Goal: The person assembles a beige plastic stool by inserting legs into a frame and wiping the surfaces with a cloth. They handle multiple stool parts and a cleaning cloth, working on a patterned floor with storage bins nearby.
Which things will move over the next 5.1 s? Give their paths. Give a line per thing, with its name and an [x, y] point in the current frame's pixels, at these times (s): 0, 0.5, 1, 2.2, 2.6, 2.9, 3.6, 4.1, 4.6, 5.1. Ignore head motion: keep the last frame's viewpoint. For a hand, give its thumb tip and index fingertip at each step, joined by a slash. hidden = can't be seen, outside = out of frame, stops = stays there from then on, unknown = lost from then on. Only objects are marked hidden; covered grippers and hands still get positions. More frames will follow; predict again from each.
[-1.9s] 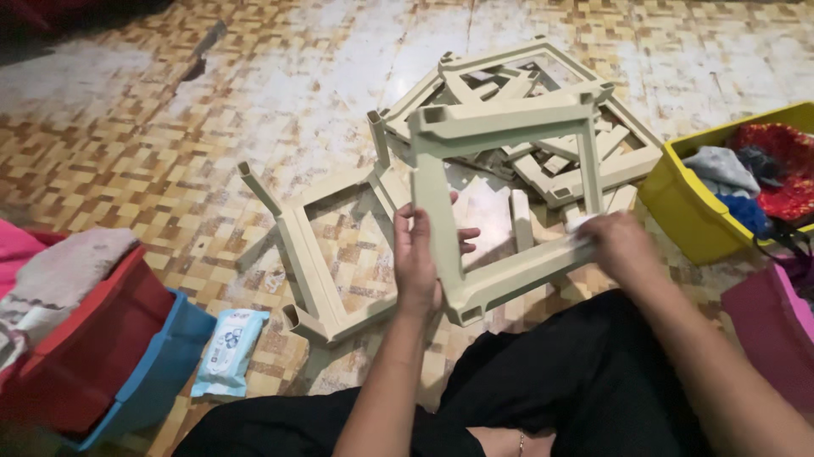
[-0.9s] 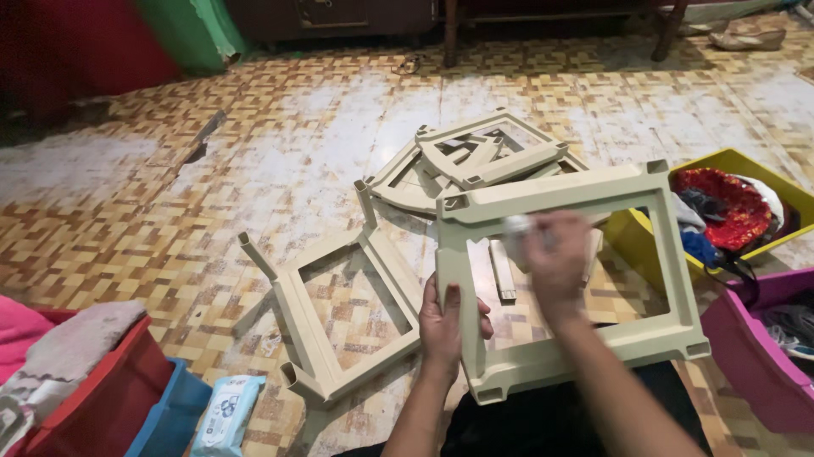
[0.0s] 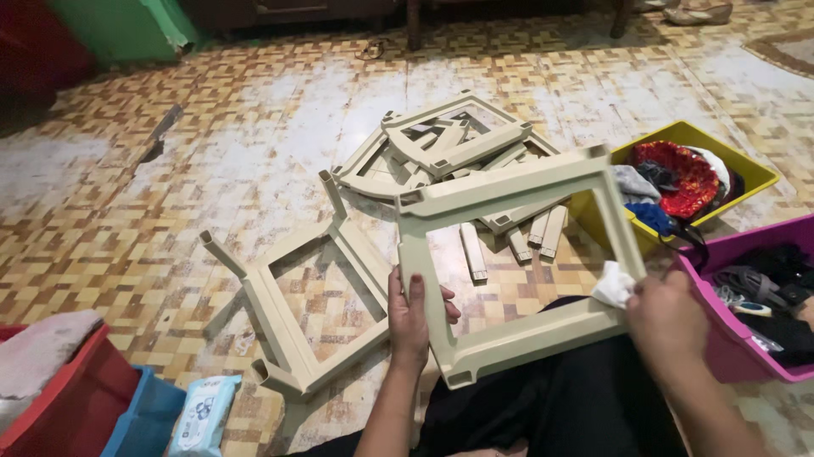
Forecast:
beige rectangular plastic frame: [521, 264] [520, 270] [510, 274] [505, 282] [481, 272] [476, 269] [510, 277] [535, 232] [475, 280] [475, 284]
white cleaning wipe: [613, 286] [551, 155] [575, 150] [494, 209] [470, 222] [582, 146] [607, 177] [587, 97] [565, 158] [402, 265]
left hand: [415, 277]/[420, 267] [416, 297]/[417, 267] [412, 307]/[414, 266] [444, 302]/[449, 276] [408, 304]/[411, 263] [383, 303]/[386, 260] [434, 328]/[445, 290] [439, 321]/[424, 251] [428, 289]/[390, 242] [424, 297]/[401, 278]
right hand: [628, 292]/[634, 285] [528, 167]/[525, 153] [558, 168]/[551, 158] [502, 204]/[486, 203] [498, 235]/[473, 235] [591, 159]/[591, 145] [629, 166]/[617, 165] [605, 88]/[594, 90] [553, 161]/[560, 152] [418, 276]/[408, 267]

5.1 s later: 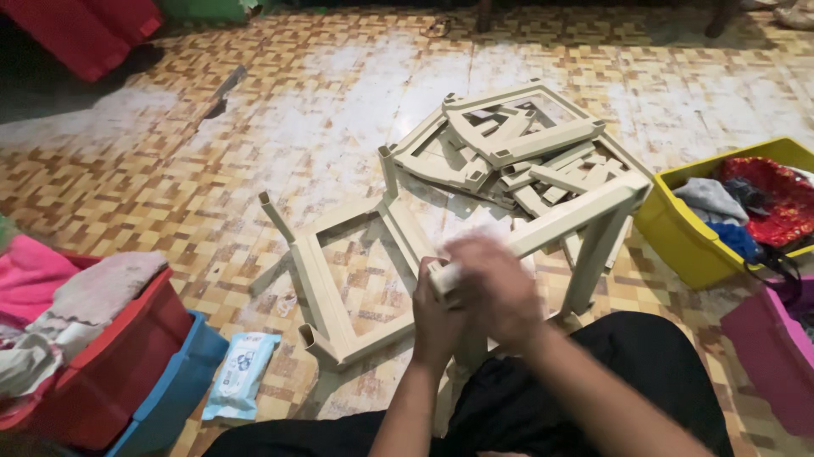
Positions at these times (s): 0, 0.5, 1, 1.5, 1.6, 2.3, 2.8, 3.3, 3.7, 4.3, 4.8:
beige rectangular plastic frame: [534, 279] [503, 256] [502, 269] [490, 278] [524, 283] [491, 266] [420, 235] [476, 254] [478, 249] [475, 262] [489, 272]
white cleaning wipe: [464, 248] [473, 247] [454, 293] [528, 188] [473, 215] [518, 201] [571, 253] [492, 139] [514, 125] [478, 209] [444, 239]
left hand: [477, 284]/[454, 261] [440, 272]/[441, 248] [407, 255]/[423, 260] [345, 250]/[391, 247] [345, 251]/[390, 244] [313, 256]/[358, 237] [244, 275]/[297, 243] [301, 260]/[357, 232] [308, 245]/[346, 223] [394, 233]/[403, 241] [404, 247]/[417, 247]
right hand: [480, 262]/[470, 251] [482, 284]/[487, 269] [453, 265]/[459, 254] [515, 167]/[530, 162] [469, 213]/[478, 200] [526, 212]/[531, 199] [579, 245]/[578, 228] [481, 125]/[499, 101] [493, 113]/[520, 57] [481, 180]/[495, 167] [433, 244]/[449, 222]

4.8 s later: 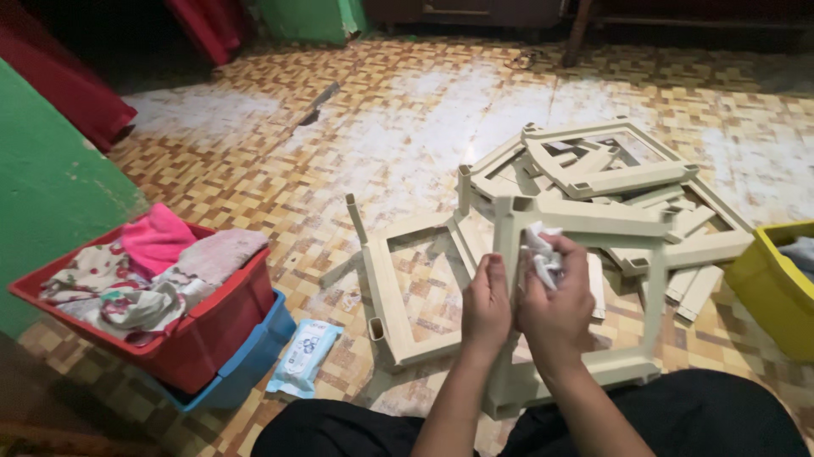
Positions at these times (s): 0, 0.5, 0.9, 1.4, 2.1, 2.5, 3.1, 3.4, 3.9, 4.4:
beige rectangular plastic frame: [579, 298] [594, 313] [581, 317] [580, 316] [615, 308] [626, 315] [581, 301] [587, 314] [577, 306] [620, 257]
white cleaning wipe: [541, 258] [542, 284] [549, 295] [522, 322] [570, 244] [606, 236] [513, 326] [618, 291] [700, 214] [764, 127]
left hand: [496, 259]/[505, 263] [500, 272]/[516, 279] [486, 278]/[506, 288] [486, 279]/[500, 295] [520, 284]/[533, 293] [540, 289]/[549, 306] [485, 263]/[527, 271] [516, 267]/[516, 270] [486, 259]/[491, 274] [501, 271]/[488, 244]
right hand: [529, 260]/[548, 242] [539, 283]/[549, 265] [563, 283]/[564, 272] [527, 303]/[529, 292] [595, 252]/[572, 237] [628, 245]/[609, 243] [522, 369]/[515, 370] [638, 294]/[614, 283] [720, 209]/[701, 217] [799, 119]/[750, 156]

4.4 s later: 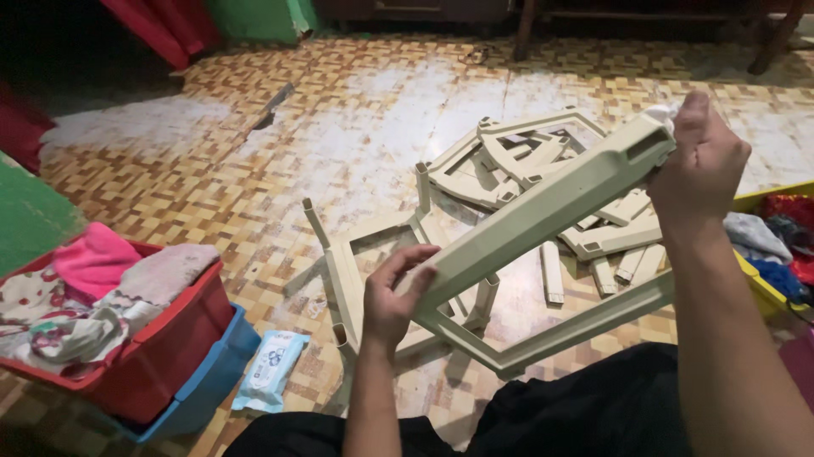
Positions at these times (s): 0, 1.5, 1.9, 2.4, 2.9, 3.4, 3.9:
beige rectangular plastic frame: [553, 248] [409, 220] [431, 181] [433, 230] [398, 207] [392, 234] [391, 233]
white cleaning wipe: [663, 118] [548, 313] stops
left hand: [442, 272]/[431, 245] [280, 291]/[305, 263] [328, 283]/[334, 254] [303, 246]/[298, 241] [310, 266]/[314, 257] [353, 293]/[325, 291] [361, 297]/[321, 293]
right hand: [693, 109]/[659, 144] [551, 260]/[561, 246] [550, 246]/[541, 241] [557, 137]/[543, 144] [480, 223]/[475, 202] [466, 221]/[463, 208] [465, 224]/[460, 208]

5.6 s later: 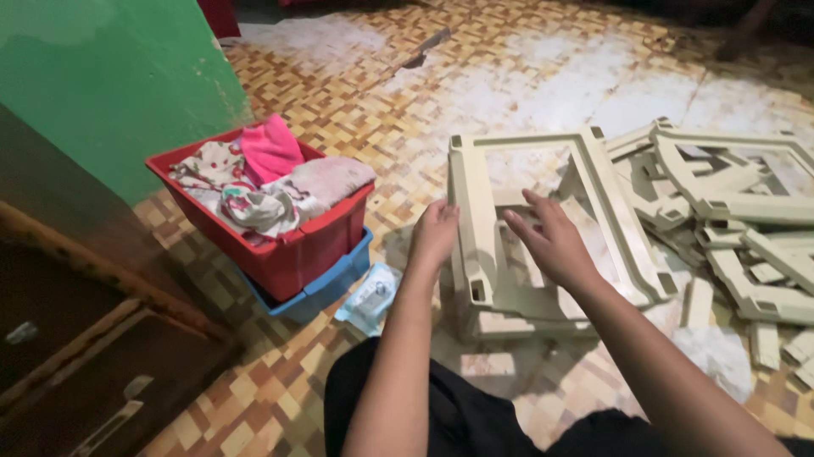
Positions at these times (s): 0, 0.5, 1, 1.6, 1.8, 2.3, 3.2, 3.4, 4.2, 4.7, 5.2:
beige rectangular plastic frame: [547, 222] [555, 211] [554, 217] [554, 231] [559, 232] [567, 228] [571, 216] stops
white cleaning wipe: [715, 358] [715, 358] [715, 358] [715, 358] [715, 358] [715, 358] [670, 236] [658, 230] [618, 320] [520, 307] [480, 155]
left hand: [454, 208]/[450, 203] [456, 173]/[438, 143] [446, 169]/[440, 153] [480, 166]/[454, 142] [493, 175]/[461, 141] [510, 170]/[471, 139] [506, 217]/[493, 209] [506, 215]/[483, 204] [503, 205]/[480, 205] [477, 202]/[496, 210] [473, 190]/[476, 206]
right hand: [506, 222]/[519, 194] [448, 181]/[478, 123] [447, 202]/[464, 143] [521, 158]/[532, 127] [565, 156]/[588, 118] [629, 166]/[652, 148] [685, 260]/[685, 245] [657, 265]/[649, 243] [658, 288]/[636, 276] [544, 297]/[533, 271] [497, 158]/[489, 147]

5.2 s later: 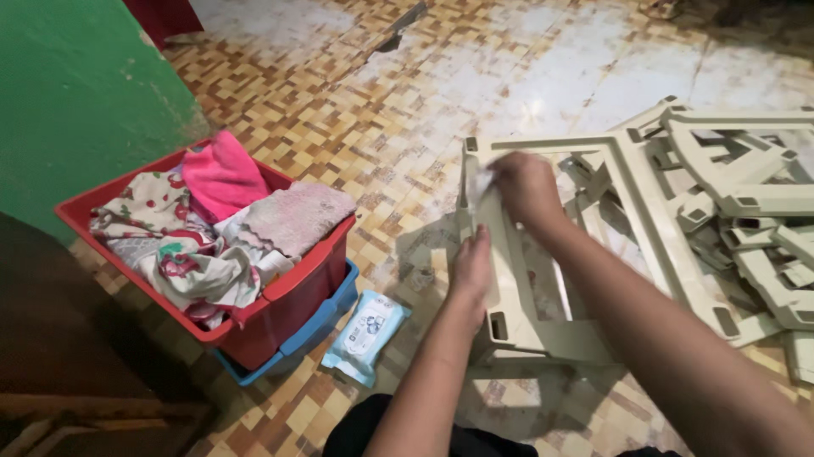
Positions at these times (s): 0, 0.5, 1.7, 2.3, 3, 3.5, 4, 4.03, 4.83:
beige rectangular plastic frame: [585, 248] [584, 240] [577, 233] [591, 230] [578, 235] [588, 241] [572, 237] [572, 235] [577, 249]
white cleaning wipe: [481, 185] [507, 214] [520, 194] [495, 149] [533, 165] [678, 285] [637, 259] [634, 246] [664, 324]
left hand: [474, 225]/[475, 236] [486, 226]/[475, 230] [525, 243]/[476, 194] [526, 240]/[475, 191] [523, 242]/[501, 193] [520, 242]/[500, 196] [638, 305]/[606, 316] [638, 305]/[606, 319] [622, 311]/[606, 308]
right hand: [500, 183]/[488, 169] [517, 226]/[529, 200] [524, 186]/[521, 184] [512, 157]/[507, 147] [556, 156]/[547, 148] [747, 277]/[731, 269] [647, 271]/[642, 227] [636, 256]/[636, 213] [713, 346]/[683, 315]

